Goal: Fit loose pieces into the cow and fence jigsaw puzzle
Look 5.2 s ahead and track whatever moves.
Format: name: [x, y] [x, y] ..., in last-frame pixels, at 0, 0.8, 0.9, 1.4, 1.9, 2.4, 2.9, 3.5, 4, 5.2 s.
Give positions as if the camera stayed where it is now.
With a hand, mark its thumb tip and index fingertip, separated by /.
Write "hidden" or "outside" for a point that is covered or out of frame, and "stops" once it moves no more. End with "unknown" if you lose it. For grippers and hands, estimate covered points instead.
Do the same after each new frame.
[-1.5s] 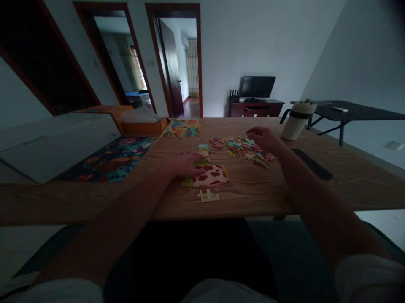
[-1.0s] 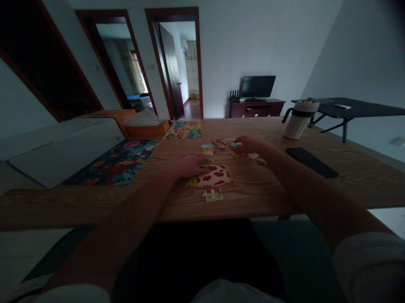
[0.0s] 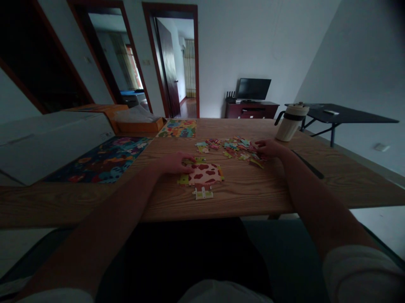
fence puzzle piece with green tab: hidden hidden hidden hidden hidden hidden [243, 153] [185, 202] [186, 201] [188, 196]
red patterned puzzle piece: [256, 147] [258, 140] [261, 140] [266, 144] [268, 153] hidden hidden hidden hidden hidden
right hand: [254, 151]/[253, 146] [263, 138]/[263, 133] [267, 135]/[266, 132] [268, 135]/[265, 133] [266, 142]/[264, 143] [245, 162]/[248, 160] [247, 152]/[245, 155] [184, 205]/[184, 190] [188, 209]/[184, 195] [190, 200]/[188, 189]

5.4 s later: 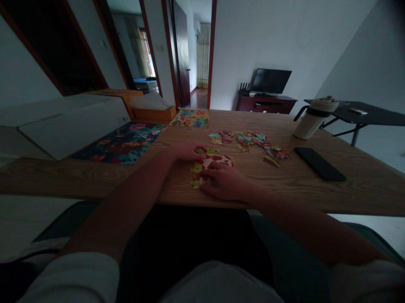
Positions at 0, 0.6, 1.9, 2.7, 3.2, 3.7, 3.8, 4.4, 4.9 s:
left hand: [206, 158]/[206, 152] [206, 158]/[207, 152] [226, 173]/[228, 158] [205, 148]/[204, 142] [204, 152]/[204, 147] stops
right hand: [201, 187]/[199, 177] [202, 187]/[199, 177] [270, 143]/[269, 143] [259, 137]/[262, 131] [274, 134]/[279, 128] [276, 141]/[279, 136] [274, 142]/[277, 137] [270, 146]/[272, 143] [272, 153]/[271, 145]

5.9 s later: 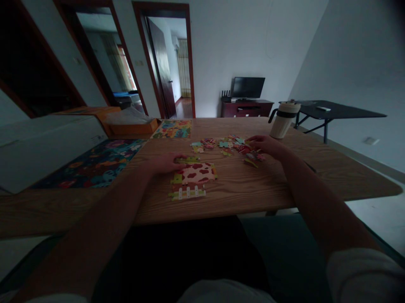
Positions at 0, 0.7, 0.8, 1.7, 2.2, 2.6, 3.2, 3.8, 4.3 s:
pale blue puzzle piece: hidden hidden hidden hidden hidden hidden [234, 142] [244, 130] [257, 154]
right hand: [249, 144]/[246, 144] [250, 143]/[250, 141] [249, 143]/[250, 142] [257, 154]/[262, 155] [251, 160]/[256, 158] [253, 152]/[252, 146] [238, 145]/[237, 141] [249, 128]/[247, 126] [256, 148]/[253, 149]

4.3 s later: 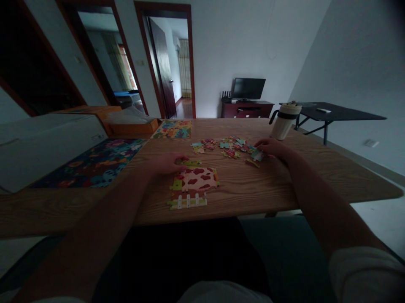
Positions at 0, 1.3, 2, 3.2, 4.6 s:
cow puzzle section: [197, 178] [197, 178] [197, 178] [193, 173] [192, 171]
fence corner puzzle piece: hidden hidden hidden [226, 146] [210, 185]
pale blue puzzle piece: [258, 155] [265, 162] stops
left hand: [188, 168]/[189, 160] [188, 168]/[189, 160] [189, 171]/[190, 161] [199, 178]/[202, 165] [198, 179]/[202, 166]
right hand: [257, 150]/[254, 150] [236, 148]/[236, 144] [229, 150]/[228, 149] [225, 153]/[222, 145] [208, 188]/[211, 187]

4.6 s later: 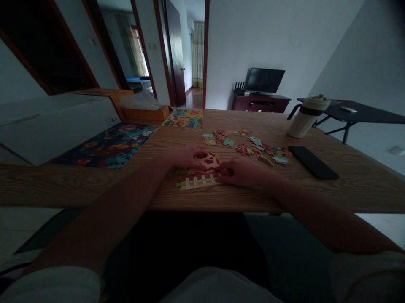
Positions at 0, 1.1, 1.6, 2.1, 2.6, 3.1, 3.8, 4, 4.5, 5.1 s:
cow puzzle section: [202, 161] [204, 169] [204, 169] [204, 169] [202, 169] [217, 171] [219, 170] [216, 173] stops
white fence middle puzzle piece: [204, 180] [204, 180] [204, 180] [204, 180] [203, 189] [223, 191] [226, 191] [223, 193] [216, 191] [216, 191]
fence puzzle piece with green tab: [185, 183] [185, 183] [185, 183] [185, 183] [183, 190] [203, 192] [207, 192] [204, 194] [197, 191] [197, 191]
fence corner puzzle piece: [220, 177] [220, 188] [220, 188] [220, 188] [221, 188] [241, 191] [243, 193] [241, 195] [235, 191] [235, 191]
teal and green puzzle piece: hidden [273, 149] [271, 149] [213, 148] [190, 140] [187, 146] [181, 150] hidden hidden hidden
pale blue puzzle piece: [281, 159] [281, 159] [281, 159] [281, 159] [281, 159] [281, 159] [281, 159] [281, 159] [281, 159] [274, 164]
left hand: [207, 170]/[211, 157] [204, 160]/[203, 152] [204, 161]/[203, 152] [200, 148]/[200, 145] [192, 144]/[193, 136] [187, 144]/[187, 141] [184, 146]/[182, 145] [201, 155]/[201, 148] [201, 159]/[202, 153] [200, 159]/[200, 152]
right hand: [218, 180]/[221, 179] [270, 153]/[272, 148] [274, 149]/[270, 150] [223, 153]/[213, 147] [204, 172]/[198, 161] [223, 176]/[216, 167] [224, 178]/[217, 167] [222, 179]/[214, 168] unknown

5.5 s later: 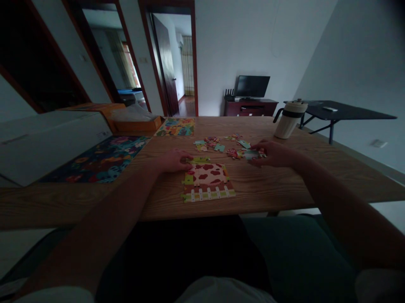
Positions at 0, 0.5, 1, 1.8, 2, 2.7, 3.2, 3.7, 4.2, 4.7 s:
pale blue puzzle piece: [252, 155] [235, 128] [197, 157] [194, 152] [192, 152] [183, 145] [185, 147] [184, 147] [178, 144] [180, 144]
light blue and green puzzle piece: [199, 142] [199, 142] [199, 142] [199, 142] [199, 142] [199, 142] [198, 143] [203, 138] [189, 155] [186, 157]
left hand: [192, 167]/[193, 160] [189, 171]/[190, 164] [198, 164]/[206, 158] [194, 155]/[190, 159] [192, 156]/[191, 159] [185, 148]/[182, 152] [185, 150]/[186, 151] [184, 149]/[185, 150] [181, 146]/[183, 146] [182, 146]/[183, 145]
right hand: [253, 161]/[250, 152] [234, 133]/[236, 128] [197, 166]/[199, 165] [245, 138]/[245, 137] [237, 139]/[242, 139] [215, 139]/[216, 135] [202, 147]/[204, 146] [210, 138]/[208, 137] [196, 154]/[193, 154] [190, 158]/[191, 159]

